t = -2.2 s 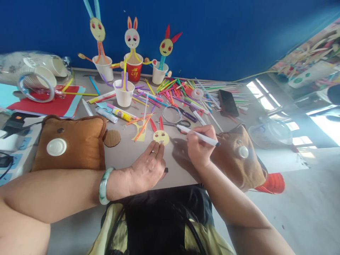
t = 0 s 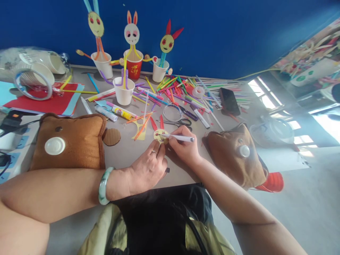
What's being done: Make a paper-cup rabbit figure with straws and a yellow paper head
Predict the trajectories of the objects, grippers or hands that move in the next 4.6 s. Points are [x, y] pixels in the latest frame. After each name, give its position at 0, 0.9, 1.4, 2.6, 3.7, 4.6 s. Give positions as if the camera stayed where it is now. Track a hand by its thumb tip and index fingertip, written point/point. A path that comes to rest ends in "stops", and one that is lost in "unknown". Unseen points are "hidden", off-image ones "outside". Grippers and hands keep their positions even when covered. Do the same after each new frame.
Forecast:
white marker with black ends: [180, 137] [181, 137] [188, 136] [195, 134] stops
right hand: [171, 136]/[173, 138] [173, 136]/[175, 138] [182, 133]/[184, 135] [188, 131]/[192, 134] stops

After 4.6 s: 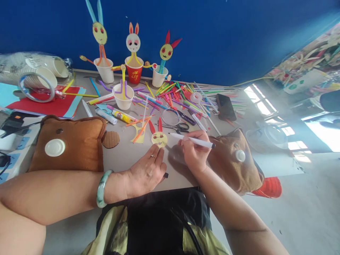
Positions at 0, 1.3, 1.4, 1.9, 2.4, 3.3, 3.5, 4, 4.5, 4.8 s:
white marker with black ends: [192, 140] [192, 140] [192, 140] [192, 140] [191, 140] [190, 140] [189, 140] [185, 140] [181, 139] [181, 138]
right hand: [184, 136]/[187, 139] [184, 137]/[186, 140] [184, 137]/[186, 140] [184, 138]/[186, 140] [183, 137]/[186, 139] [182, 137]/[185, 139] [181, 137]/[185, 140] [177, 138]/[179, 140] [174, 137]/[175, 139] [173, 137]/[175, 139]

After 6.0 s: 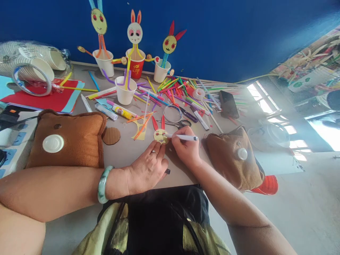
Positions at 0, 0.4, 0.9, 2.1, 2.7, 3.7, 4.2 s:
white marker with black ends: [182, 137] [183, 137] [183, 137] [184, 136] [185, 136] [216, 169] [201, 169]
black marker cap: [168, 171] [168, 172] [168, 171] [167, 171] [168, 171] [166, 161] [166, 163]
left hand: [167, 171]/[160, 159] [167, 171]/[160, 158] [167, 171]/[161, 159] [166, 171]/[161, 159] [166, 172]/[160, 160] [168, 163]/[161, 158] [168, 164]/[162, 157]
right hand: [174, 136]/[176, 138] [176, 135]/[177, 138] [175, 136]/[176, 138] [176, 136]/[178, 138] [177, 135]/[179, 137] [196, 161]/[199, 164] [186, 162]/[187, 166]

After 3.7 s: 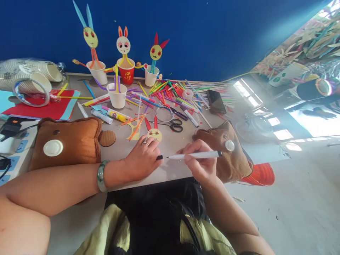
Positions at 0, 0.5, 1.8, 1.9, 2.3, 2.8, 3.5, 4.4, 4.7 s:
white marker with black ends: [194, 155] [185, 158] [177, 168] [190, 179] [181, 139] [181, 131] stops
black marker cap: [159, 157] [160, 158] [159, 160] [165, 161] [183, 129] [187, 127] stops
white marker with pink ends: hidden hidden hidden hidden hidden hidden [154, 91] [182, 155] [186, 149]
left hand: [162, 159]/[155, 155] [162, 160]/[156, 155] [163, 163]/[156, 153] [164, 165]/[156, 153] [164, 166]/[157, 153] [163, 167]/[157, 154] [163, 167]/[158, 153] [162, 160]/[157, 154] [163, 160]/[156, 153]
right hand: [184, 154]/[187, 156] [176, 155]/[177, 158] [168, 165]/[169, 167] [179, 166]/[179, 166] [191, 137]/[181, 133] [170, 107]/[170, 106] [159, 98]/[160, 93] [167, 157]/[168, 161] [183, 144]/[184, 151]

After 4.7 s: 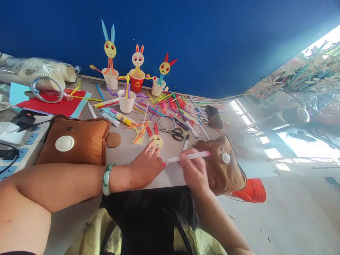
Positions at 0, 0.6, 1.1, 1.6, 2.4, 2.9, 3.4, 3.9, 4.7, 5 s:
white marker with pink ends: [188, 157] [181, 149] [176, 152] [173, 152] [172, 152] [171, 151] [172, 152] [172, 151] [174, 151] [176, 151]
pink marker cap: [164, 164] [165, 173] [165, 175] stops
left hand: [164, 166]/[158, 159] [166, 171]/[159, 163] [165, 172]/[159, 164] [164, 174]/[159, 165] [164, 173]/[159, 165] [165, 173]/[158, 165] [164, 173]/[160, 164] [164, 173]/[158, 165] stops
right hand: [186, 152]/[186, 159] [171, 145]/[171, 146] [168, 148]/[168, 149] [165, 149]/[165, 150] [164, 149]/[164, 150] [164, 148]/[164, 150] [164, 148]/[164, 150] [165, 148]/[164, 149] [167, 148]/[166, 149] [168, 147]/[168, 149]

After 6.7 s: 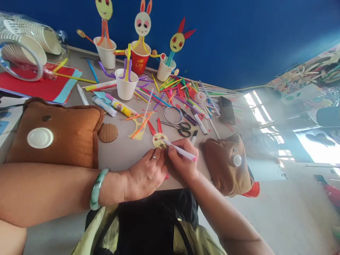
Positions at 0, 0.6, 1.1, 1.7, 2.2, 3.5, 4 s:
white marker with pink ends: [181, 150] [180, 150] [193, 146] [199, 167] [194, 158] [196, 163] [199, 179]
left hand: [166, 174]/[161, 163] [165, 174]/[160, 164] [166, 172]/[159, 163] [166, 174]/[162, 163] [166, 174]/[162, 161] [158, 171]/[155, 166] [162, 173]/[157, 167]
right hand: [172, 145]/[172, 147] [170, 145]/[170, 147] [184, 140]/[184, 140] [192, 162]/[191, 164] [183, 154]/[181, 150] [185, 157]/[184, 157] [191, 175]/[192, 178]

